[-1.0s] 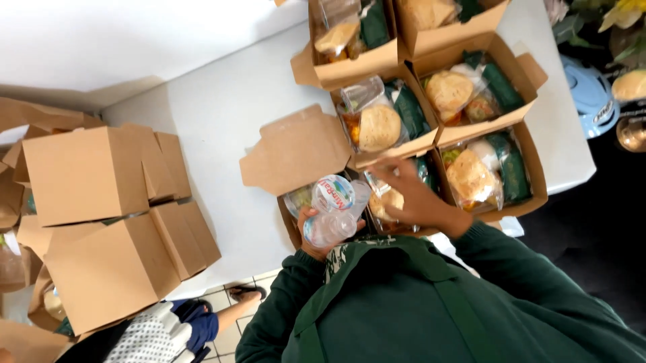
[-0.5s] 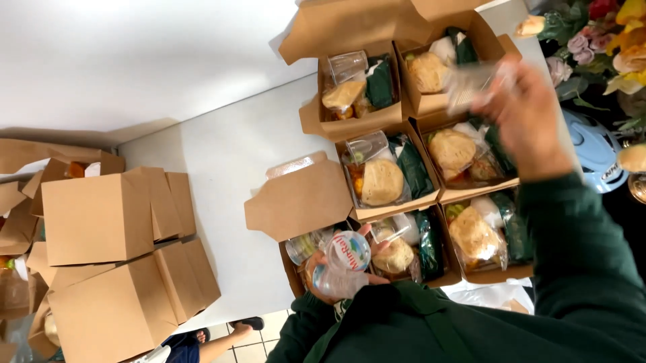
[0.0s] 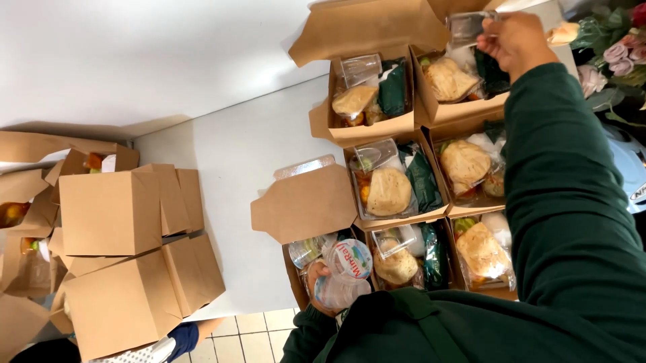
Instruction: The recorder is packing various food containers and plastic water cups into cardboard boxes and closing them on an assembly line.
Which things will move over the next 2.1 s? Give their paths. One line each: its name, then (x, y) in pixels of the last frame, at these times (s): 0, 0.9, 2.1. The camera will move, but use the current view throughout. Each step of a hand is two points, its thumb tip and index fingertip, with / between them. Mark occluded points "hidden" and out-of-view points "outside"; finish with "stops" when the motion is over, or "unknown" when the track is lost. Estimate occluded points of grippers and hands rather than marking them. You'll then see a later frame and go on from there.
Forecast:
clear plastic water cup: (470, 28) (445, 66) hidden
clear plastic water cup: (350, 259) (424, 234) (459, 155)
clear plastic water cup: (340, 291) (386, 283) (469, 250)
left hand: (326, 278)/(355, 257) (372, 254)/(397, 236) (294, 276)/(285, 266)
right hand: (487, 25)/(488, 22) (440, 250)/(430, 204) (480, 266)/(465, 242)

